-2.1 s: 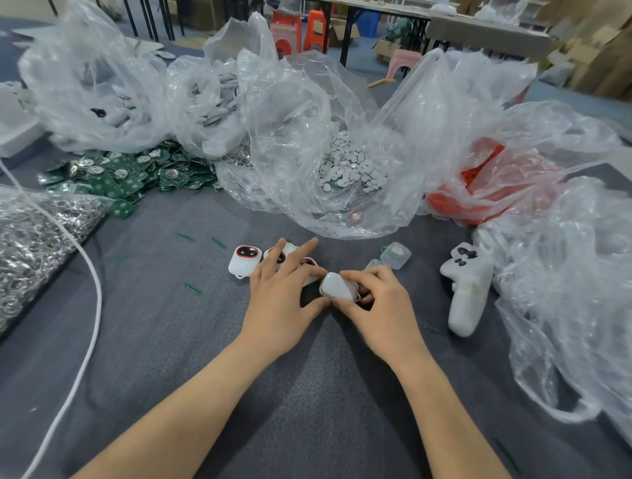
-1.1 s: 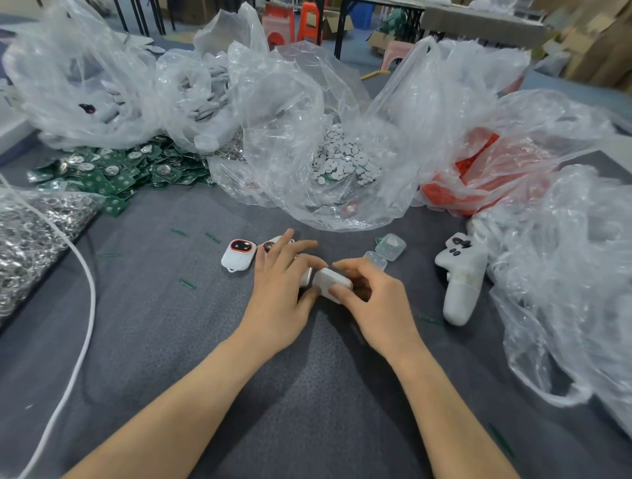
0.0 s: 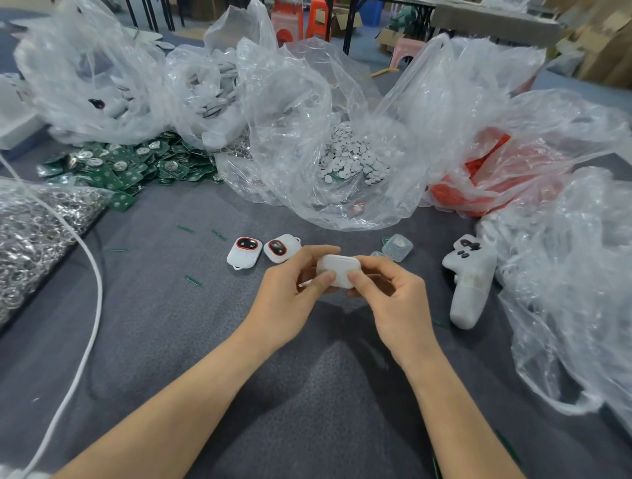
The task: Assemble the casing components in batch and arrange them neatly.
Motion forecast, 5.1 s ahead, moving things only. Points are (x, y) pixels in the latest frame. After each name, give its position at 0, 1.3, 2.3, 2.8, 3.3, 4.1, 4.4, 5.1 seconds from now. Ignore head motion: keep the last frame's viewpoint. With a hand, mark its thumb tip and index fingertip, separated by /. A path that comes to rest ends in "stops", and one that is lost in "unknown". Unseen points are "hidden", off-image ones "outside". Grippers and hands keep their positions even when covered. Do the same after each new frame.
white casing with red-rimmed black face: (339, 271) (345, 269) (339, 281) (341, 285) (335, 283) hidden hidden hidden
left hand: (330, 273)/(342, 253) (335, 262)/(341, 242) (334, 277)/(346, 264) (337, 278)/(348, 271) (335, 277)/(332, 279) (329, 278)/(313, 243) (317, 279)/(310, 263) (317, 273)/(308, 255)
right hand: (348, 271)/(346, 260) (337, 280)/(345, 265) (341, 275)/(337, 282) (341, 276)/(339, 285) (337, 279)/(331, 280) (362, 268)/(355, 274) (376, 265)/(367, 269) (478, 187)/(474, 187)

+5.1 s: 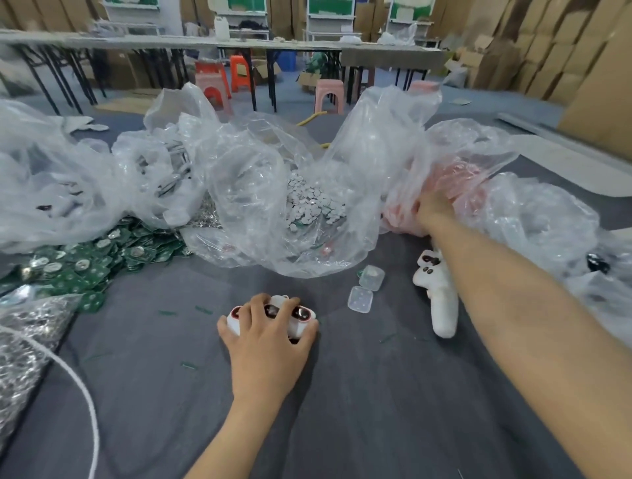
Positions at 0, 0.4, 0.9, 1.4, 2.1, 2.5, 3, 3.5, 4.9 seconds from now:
white front shell with openings: hidden hidden hidden hidden hidden hidden (399, 232) (358, 296) (333, 311)
red oval trim ring: hidden hidden hidden hidden hidden hidden hidden (359, 279) (337, 298)
left hand: (308, 322)/(295, 306) (309, 320)/(295, 305) (310, 317)/(295, 304) (308, 320)/(296, 304) (311, 324)/(296, 307) (311, 325)/(296, 309) (305, 318)/(282, 299) (364, 299)/(346, 273) (335, 300)/(333, 295)
right hand: (422, 207)/(419, 207) (434, 195)/(434, 194) (530, 207)/(541, 203) (506, 220)/(508, 219) (505, 235)/(511, 233) (525, 225)/(518, 223) (411, 220)/(399, 234) (363, 271)/(355, 294) (342, 308)/(336, 287)

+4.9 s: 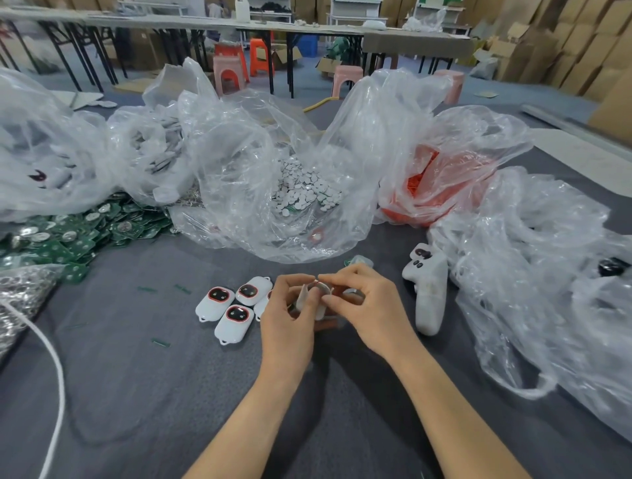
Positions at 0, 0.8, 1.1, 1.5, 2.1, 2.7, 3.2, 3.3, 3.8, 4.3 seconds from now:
left hand: (315, 287)/(314, 282) (307, 292)/(306, 265) (311, 292)/(308, 266) (312, 290)/(315, 270) (313, 293)/(324, 275) (312, 292)/(325, 276) (317, 300)/(308, 265) (316, 300)/(307, 266) (315, 296)/(307, 262) (314, 300)/(307, 268)
right hand: (322, 296)/(318, 274) (320, 297)/(318, 280) (321, 296)/(320, 279) (320, 294)/(321, 274) (312, 294)/(313, 277) (317, 291)/(305, 279) (326, 297)/(327, 294) (329, 298)/(328, 297) (327, 297)/(327, 292) (324, 294)/(318, 277)

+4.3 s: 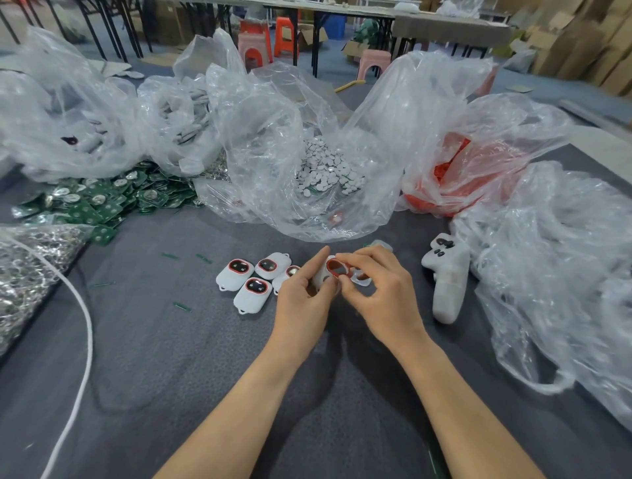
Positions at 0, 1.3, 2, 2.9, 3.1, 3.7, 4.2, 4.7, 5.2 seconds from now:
white front shell with openings: (330, 274) (330, 281) (333, 280) (343, 294) (339, 288) (336, 291) (337, 293) (337, 292) (330, 280)
red oval trim ring: (337, 268) (333, 269) (340, 273) (349, 286) (343, 281) (342, 286) (343, 287) (342, 285) (337, 274)
black oval face insert: hidden hidden hidden hidden hidden hidden hidden outside (450, 215)
left hand: (332, 279)/(326, 247) (332, 272)/(340, 256) (346, 285)/(343, 256) (340, 277)/(350, 266) (341, 276)/(348, 266) (345, 282)/(350, 272) (346, 280)/(354, 271) (346, 281)/(353, 270) (352, 283)/(350, 256)
right hand: (342, 273)/(338, 255) (341, 274)/(331, 260) (342, 277)/(337, 269) (346, 271)/(347, 261) (475, 231)/(472, 221) outside/(630, 297) outside outside (451, 215)/(459, 210)

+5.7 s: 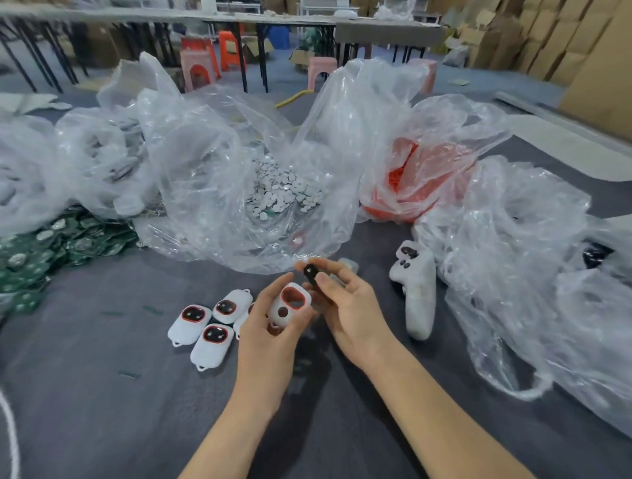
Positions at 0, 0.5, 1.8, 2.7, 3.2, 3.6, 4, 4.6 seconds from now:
white front shell with openings: (287, 306) (284, 300) (299, 303) (295, 299) (298, 306) (299, 305) (302, 309) (304, 307)
black oval face insert: (312, 275) (309, 276) (306, 298) (306, 297) (307, 300) (309, 302) stops
left hand: (312, 305)/(296, 273) (300, 302)/(286, 266) (314, 309)/(309, 274) (292, 316)/(296, 273) (308, 311)/(309, 279) (289, 305)/(299, 288) (290, 308)/(301, 288) (293, 308)/(300, 293)
right hand: (314, 279)/(307, 263) (314, 283)/(307, 268) (299, 297)/(304, 271) (301, 313)/(307, 301) (307, 301)/(309, 275) (307, 303)/(304, 284) (311, 305)/(305, 286) (308, 304)/(304, 290)

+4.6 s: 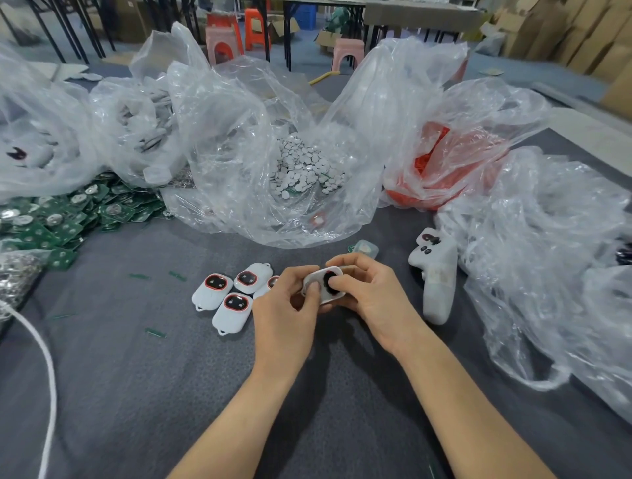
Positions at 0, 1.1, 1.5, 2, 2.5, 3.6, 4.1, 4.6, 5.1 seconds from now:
white front shell with openings: (323, 284) (322, 288) (325, 288) (317, 295) (328, 307) (328, 307) (328, 307) (334, 306) (309, 281)
black oval face insert: (331, 282) (330, 286) (333, 285) (328, 293) (333, 299) (333, 299) (333, 299) (334, 299) (301, 277)
small round white button: hidden hidden hidden hidden hidden (317, 282) (320, 282) (345, 275) (325, 283)
left hand: (313, 284)/(320, 270) (312, 286)/(323, 272) (321, 291)/(327, 275) (322, 286)/(320, 288) (292, 181)/(303, 172) (310, 278)/(310, 273) (314, 283)/(317, 269) (328, 302)/(343, 264) (302, 277)/(305, 268)
right hand: (327, 281)/(324, 268) (328, 287)/(327, 275) (332, 286)/(331, 278) (326, 281)/(323, 277) (336, 272)/(330, 275) (316, 282)/(317, 279) (324, 286)/(322, 285) (345, 276)/(346, 277) (323, 286)/(325, 284)

